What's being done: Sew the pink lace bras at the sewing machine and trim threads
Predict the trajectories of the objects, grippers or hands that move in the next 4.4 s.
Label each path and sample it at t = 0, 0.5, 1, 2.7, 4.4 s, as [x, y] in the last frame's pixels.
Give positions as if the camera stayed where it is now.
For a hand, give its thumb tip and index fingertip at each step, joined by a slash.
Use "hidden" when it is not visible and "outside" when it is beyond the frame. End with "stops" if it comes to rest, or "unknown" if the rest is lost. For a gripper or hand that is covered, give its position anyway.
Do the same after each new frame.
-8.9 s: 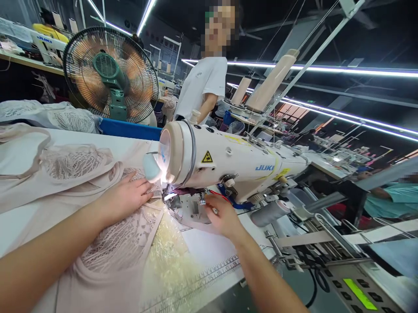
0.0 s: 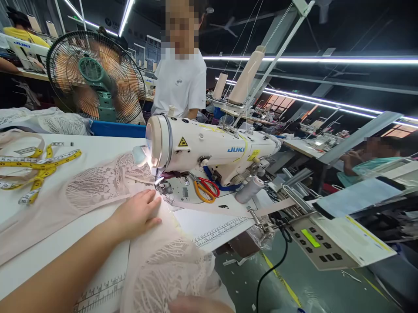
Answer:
pink lace bra: [163, 265] [166, 261] [157, 261] [151, 298] [138, 295]
left hand: [158, 218]/[159, 201] [162, 218]/[160, 214] [166, 221]/[165, 223] unknown

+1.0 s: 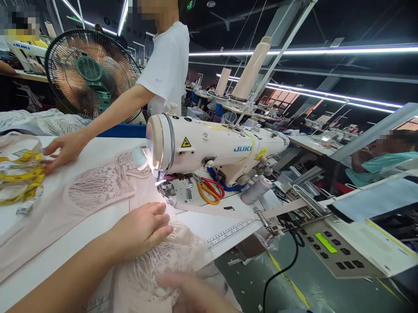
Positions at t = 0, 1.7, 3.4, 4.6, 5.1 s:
pink lace bra: [160, 270] [155, 311] [141, 309] [159, 247] [158, 244]
right hand: [165, 282]/[146, 285] [154, 309]/[149, 267] [149, 309]/[147, 268] [128, 288]/[119, 272] unknown

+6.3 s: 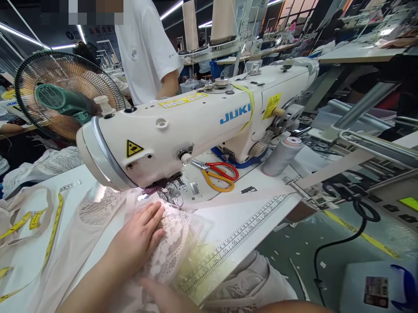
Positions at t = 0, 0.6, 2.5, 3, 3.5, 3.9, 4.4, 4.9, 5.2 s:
pink lace bra: [163, 252] [157, 250] [140, 272] [127, 259] [117, 260] [112, 262] [111, 256] [108, 250] [110, 248]
left hand: [162, 228]/[164, 209] [160, 220]/[161, 202] outside/[154, 286] [160, 234]/[166, 224] [169, 230]/[170, 213] [176, 250]/[179, 226] [172, 244]/[177, 224] [163, 235]/[174, 219] [160, 231]/[171, 220]
right hand: [129, 292]/[129, 293] [128, 281]/[128, 281] [185, 230]/[184, 233] [180, 234]/[183, 238] [178, 237]/[185, 242] [180, 241]/[182, 242] [181, 240]/[176, 240] stops

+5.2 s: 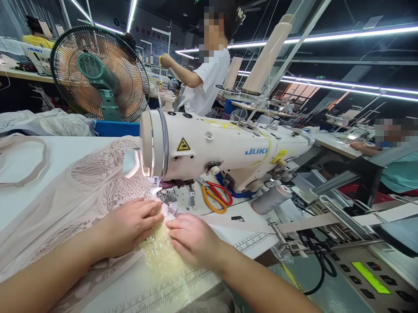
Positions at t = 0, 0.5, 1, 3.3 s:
pink lace bra: [98, 226] [101, 223] [102, 222] [109, 217]
red and orange handled scissors: [214, 195] [214, 195] [214, 195] [196, 197]
left hand: [151, 227]/[164, 220] [149, 215]/[159, 211] [147, 209]/[158, 204] [137, 200]/[145, 185]
right hand: [173, 241]/[168, 241] [174, 241]/[168, 241] [174, 241]/[168, 241] [195, 198]/[203, 195]

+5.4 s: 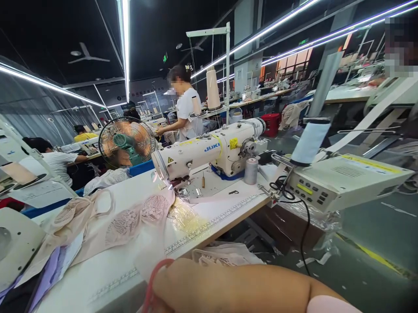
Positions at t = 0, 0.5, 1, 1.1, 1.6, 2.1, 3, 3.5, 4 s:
red and orange handled scissors: [153, 287] outside [150, 293] [148, 295] [179, 254] outside outside outside [196, 300]
right hand: outside/[161, 309] outside [162, 288]/[164, 284] [160, 292]/[161, 286] [168, 280]/[172, 273] outside outside outside outside/[189, 300]

